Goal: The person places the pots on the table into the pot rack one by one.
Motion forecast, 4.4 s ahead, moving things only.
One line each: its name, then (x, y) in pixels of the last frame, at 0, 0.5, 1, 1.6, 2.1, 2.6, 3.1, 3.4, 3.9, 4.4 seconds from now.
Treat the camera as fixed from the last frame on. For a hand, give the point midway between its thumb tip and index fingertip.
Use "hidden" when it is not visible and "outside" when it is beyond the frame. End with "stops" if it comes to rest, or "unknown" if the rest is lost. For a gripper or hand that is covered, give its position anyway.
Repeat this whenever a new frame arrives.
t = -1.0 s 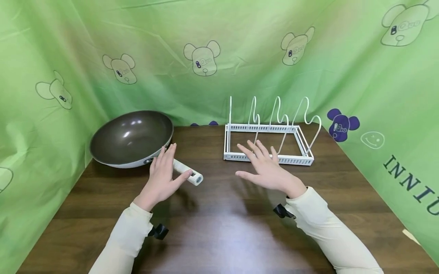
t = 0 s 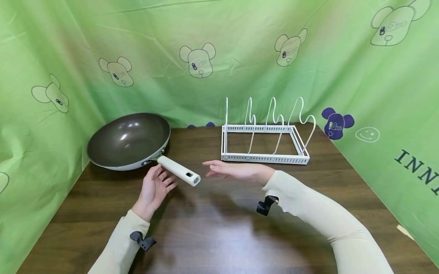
white wok with dark interior and cream handle: (129, 142) (129, 142) (129, 142) (129, 142) (129, 142) (132, 137) (135, 126) (136, 121) (145, 111) (150, 99)
left hand: (175, 166) (177, 155) (182, 154) (179, 159) (178, 160) (179, 160) (180, 158) (181, 158) (189, 158) (196, 155)
right hand: (219, 165) (205, 167) (202, 174) (194, 180) (195, 182) (196, 186) (194, 189) (194, 193) (199, 199) (203, 200)

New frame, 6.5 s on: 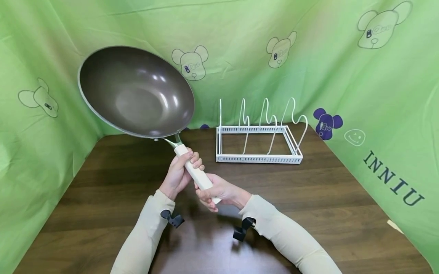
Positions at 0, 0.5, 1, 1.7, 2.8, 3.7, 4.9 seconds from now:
white wok with dark interior and cream handle: (136, 94) (144, 86) (143, 82) (149, 88) (165, 86) (179, 78) (196, 71)
left hand: (204, 154) (211, 156) (215, 154) (220, 156) (233, 162) (244, 159) (251, 161)
right hand: (209, 194) (218, 190) (226, 187) (221, 187) (234, 190) (245, 189) (250, 191)

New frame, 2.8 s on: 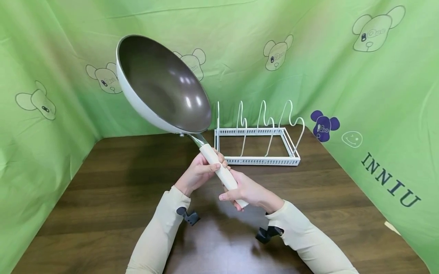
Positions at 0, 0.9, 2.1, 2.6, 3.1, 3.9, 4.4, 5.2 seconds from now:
white wok with dark interior and cream handle: (163, 88) (177, 80) (193, 73) (194, 67) (209, 72) (235, 84) (242, 93) (246, 107)
left hand: (231, 164) (243, 161) (250, 163) (253, 166) (260, 170) (275, 177) (275, 177) (278, 179)
right hand: (232, 192) (243, 191) (249, 193) (251, 196) (257, 201) (268, 205) (269, 205) (275, 208)

